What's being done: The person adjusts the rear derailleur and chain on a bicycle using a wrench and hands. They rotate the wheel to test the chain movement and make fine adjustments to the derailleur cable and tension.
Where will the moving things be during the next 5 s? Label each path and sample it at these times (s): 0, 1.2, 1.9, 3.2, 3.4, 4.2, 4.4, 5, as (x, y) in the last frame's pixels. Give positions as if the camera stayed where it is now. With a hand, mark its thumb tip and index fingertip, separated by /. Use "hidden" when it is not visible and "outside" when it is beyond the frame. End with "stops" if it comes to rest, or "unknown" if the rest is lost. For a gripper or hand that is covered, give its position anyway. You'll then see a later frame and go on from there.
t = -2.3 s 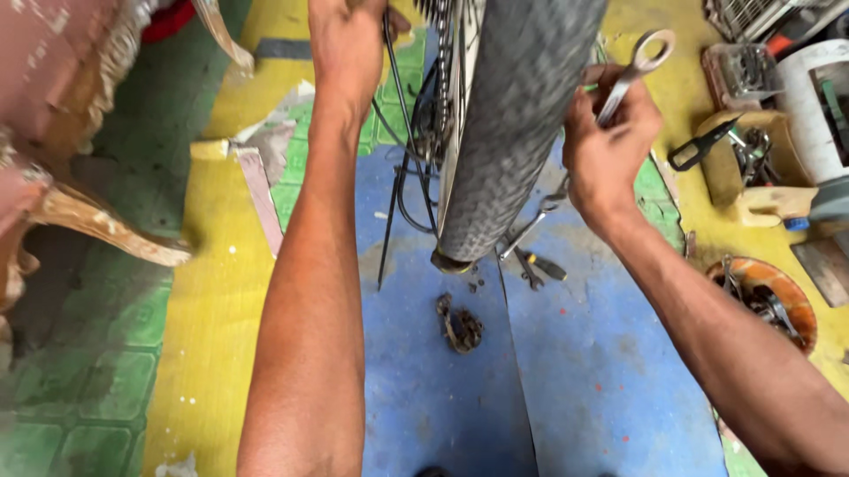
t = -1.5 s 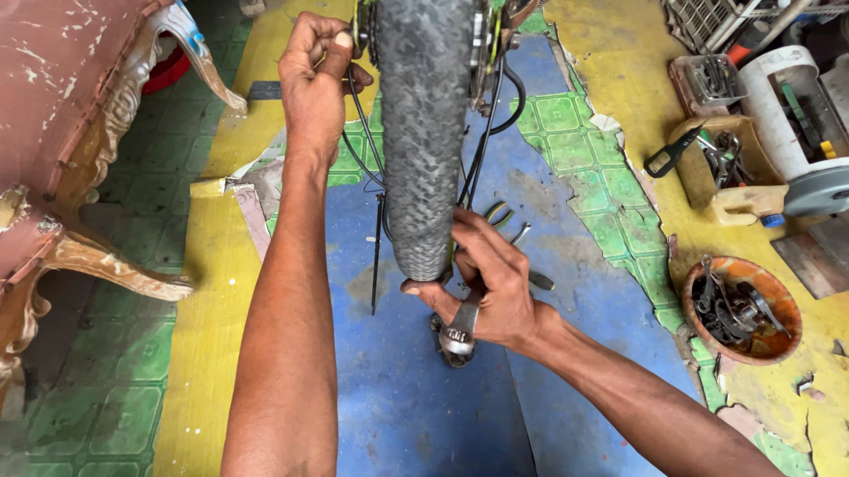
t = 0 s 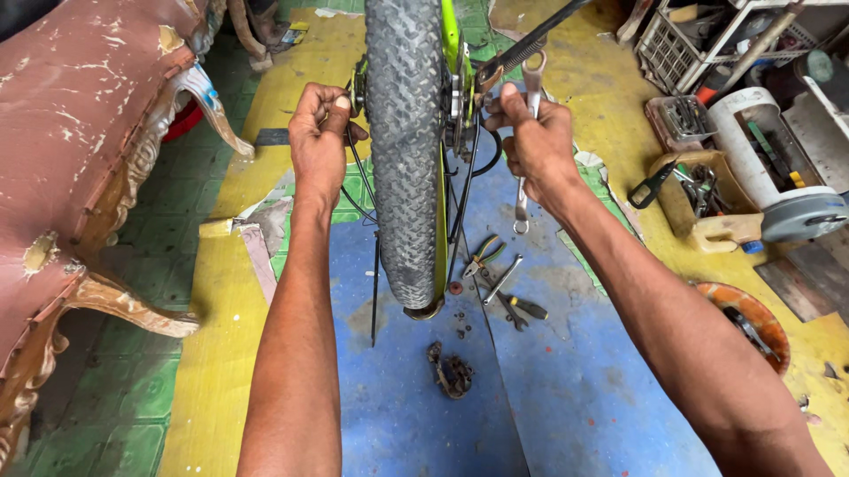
long silver ring wrench: (528, 146) (619, 204) (590, 233) (590, 237) (596, 238) hidden hidden (487, 285)
left hand: (345, 98)/(348, 101) (374, 88)/(373, 79) (288, 123)/(289, 117) (292, 120)/(291, 111) (289, 122)/(288, 113) (275, 126)/(276, 116) (262, 131)/(262, 124) (239, 201)/(242, 199)
right hand: (508, 91)/(497, 114) (596, 109)/(576, 110) (509, 132)/(506, 156) (503, 120)/(515, 149) (509, 134)/(513, 145) (492, 154)/(485, 156) (475, 136)/(469, 143) (457, 198)/(454, 202)

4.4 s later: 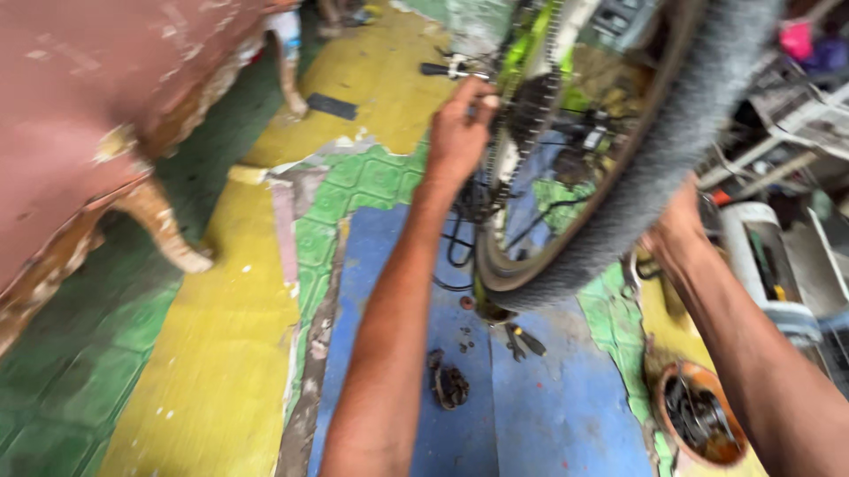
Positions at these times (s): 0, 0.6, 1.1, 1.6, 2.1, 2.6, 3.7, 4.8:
long silver ring wrench: hidden (598, 252) (592, 253) (589, 255) (600, 255) (625, 290) (567, 285) (571, 290)
left hand: (492, 97)/(488, 92) (466, 140)/(466, 140) (468, 154)/(469, 153) (468, 162)/(470, 161) (470, 167)/(472, 167) (473, 173)/(474, 172) (472, 192)/(471, 191) (478, 196)/(476, 196)
right hand: (640, 150)/(629, 154) (603, 190)/(606, 191) (609, 205)/(607, 215) (605, 204)/(609, 218) (607, 214)/(610, 217) (622, 226)/(609, 235) (600, 260)/(610, 236) (602, 268)/(598, 259)

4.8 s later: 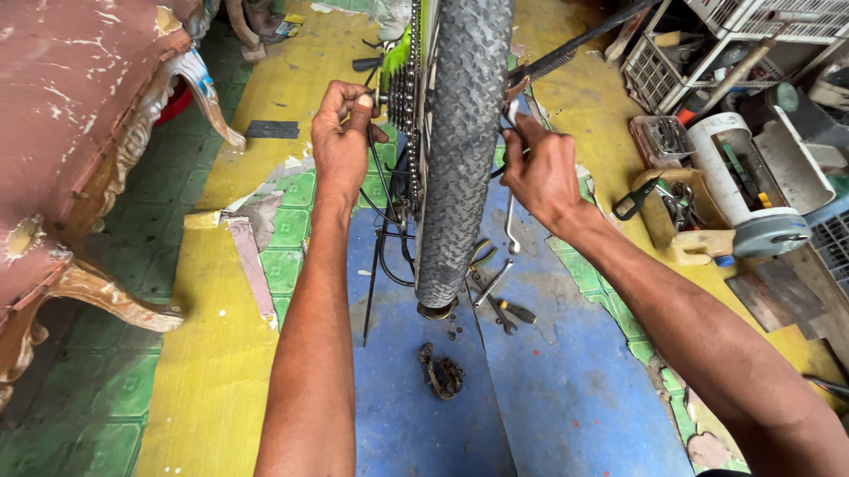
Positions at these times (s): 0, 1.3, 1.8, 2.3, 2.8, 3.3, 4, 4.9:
long silver ring wrench: (512, 183) (508, 378) stops
bicycle rear wheel with knobby tire: (460, 139) (460, 139) (460, 139) (460, 139) (404, 146) (412, 145) (381, 136) (370, 155)
left hand: (369, 95)/(370, 96) (360, 94)/(363, 95) (359, 96)/(361, 94) (368, 98)/(369, 96) (364, 113)/(363, 102) (364, 141)/(359, 88) (350, 117)/(356, 84) (337, 126)/(344, 99)
right hand: (509, 133)/(507, 128) (521, 125)/(512, 150) (500, 95)/(498, 120) (520, 107)/(513, 115) (453, 138)/(468, 59) (425, 124)/(430, 80) (401, 93)/(395, 64) (375, 40)/(374, 30)

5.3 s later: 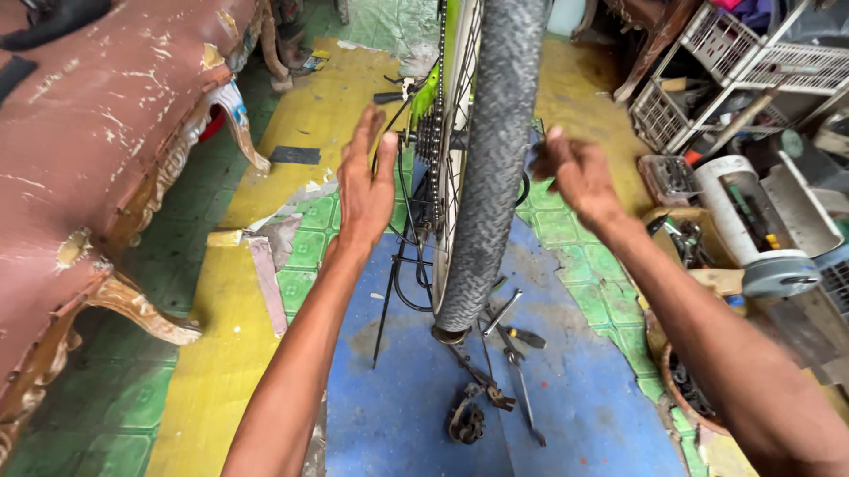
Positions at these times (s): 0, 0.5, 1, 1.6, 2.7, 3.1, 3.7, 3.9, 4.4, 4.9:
bicycle rear wheel with knobby tire: (487, 156) (505, 188) (510, 209) (514, 205) (515, 223) (515, 238) (514, 266) (521, 277) stops
black metal bicycle rear rack: (415, 265) (415, 265) (415, 265) (415, 265) (415, 265) (415, 265) (415, 265) (415, 265) (415, 265) (501, 290)
small dark axle nut: hidden (523, 157) (520, 169) (521, 168) (530, 166) (547, 289) (563, 405) (561, 417) stops
left hand: (392, 133)/(373, 99) (607, 151)/(532, 24) (606, 181)/(548, 66) (615, 159)/(571, 55) (624, 166)/(575, 111) unknown
right hand: (551, 118)/(536, 143) (540, 169)/(540, 168) (545, 177)/(537, 180) (548, 185)/(543, 169) (555, 188)/(554, 173) (557, 298)/(558, 295) (564, 383)/(570, 377) (566, 295)/(565, 295) (541, 226)/(534, 213) (531, 237)/(536, 223)

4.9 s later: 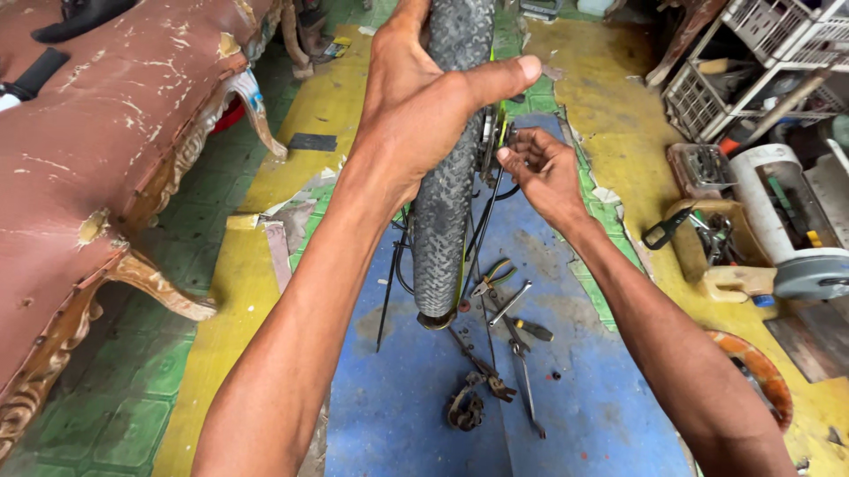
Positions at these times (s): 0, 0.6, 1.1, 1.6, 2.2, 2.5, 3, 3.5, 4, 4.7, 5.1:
bicycle rear wheel with knobby tire: (451, 152) (440, 163) (433, 164) (431, 162) (431, 158) (431, 156) (424, 160) (408, 172) (401, 166) (400, 170) (399, 175)
black metal bicycle rear rack: (480, 225) (472, 233) (469, 233) (468, 242) (471, 238) (471, 238) (471, 243) (462, 248) (442, 235) (417, 217) (415, 225)
left hand: (530, 69)/(489, 5) (514, 79)/(474, 20) (508, 78)/(468, 27) (504, 72)/(459, 28) (506, 75)/(465, 18) (505, 75)/(469, 11) (501, 74)/outside (483, 83)/outside (498, 81)/outside (510, 86)/(492, 10) (508, 85)/outside
right hand: (500, 155)/(507, 143) (511, 143)/(511, 154) (506, 177)/(507, 169) (480, 234)/(478, 226) (477, 241)/(466, 230) (510, 146)/(501, 155) (497, 146)/(497, 158) (481, 155)/(489, 167) (498, 173)/(483, 161) (482, 173)/(488, 165) (481, 183)/(484, 179)

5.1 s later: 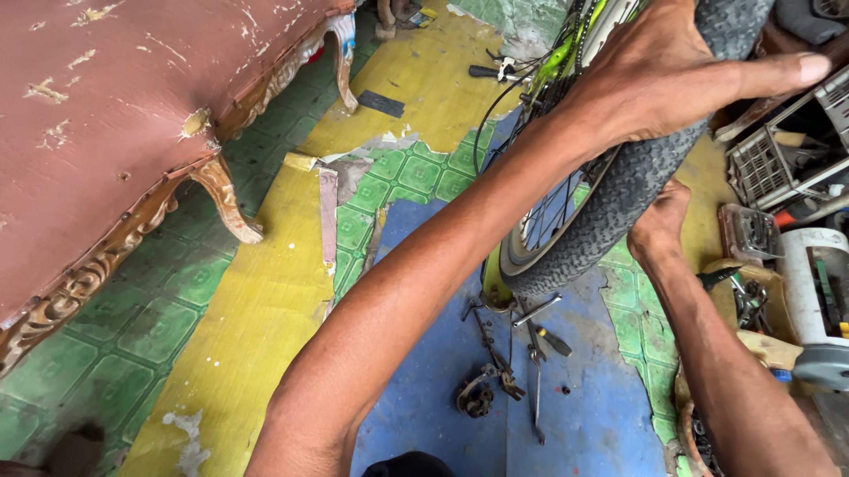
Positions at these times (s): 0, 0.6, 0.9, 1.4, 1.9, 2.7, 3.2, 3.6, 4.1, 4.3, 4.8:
bicycle rear wheel with knobby tire: (624, 139) (599, 147) stops
black metal bicycle rear rack: (531, 199) (499, 196) (503, 172) (514, 175) (521, 175) (510, 176) (503, 170) (482, 200) (493, 194) (495, 190) (493, 172)
left hand: (806, 82)/outside (511, 72)/(506, 74) (503, 124)/(502, 110) (488, 140)/(493, 124) (486, 151)/(497, 128) (478, 158)/(486, 131) (470, 152)/(480, 119) (469, 193)/(459, 182) (465, 214)/(463, 216) (472, 223)/(468, 216) (462, 152)/(455, 134)
right hand: (616, 175)/(621, 172) (620, 176)/(622, 170) (646, 169)/(622, 167) (602, 185)/(598, 177) (608, 202)/(608, 205) (587, 221)/(587, 212) (634, 223)/(633, 209) (540, 259)/(549, 245) (520, 265)/(527, 261) (531, 266)/(534, 261) (698, 208)/(660, 175)

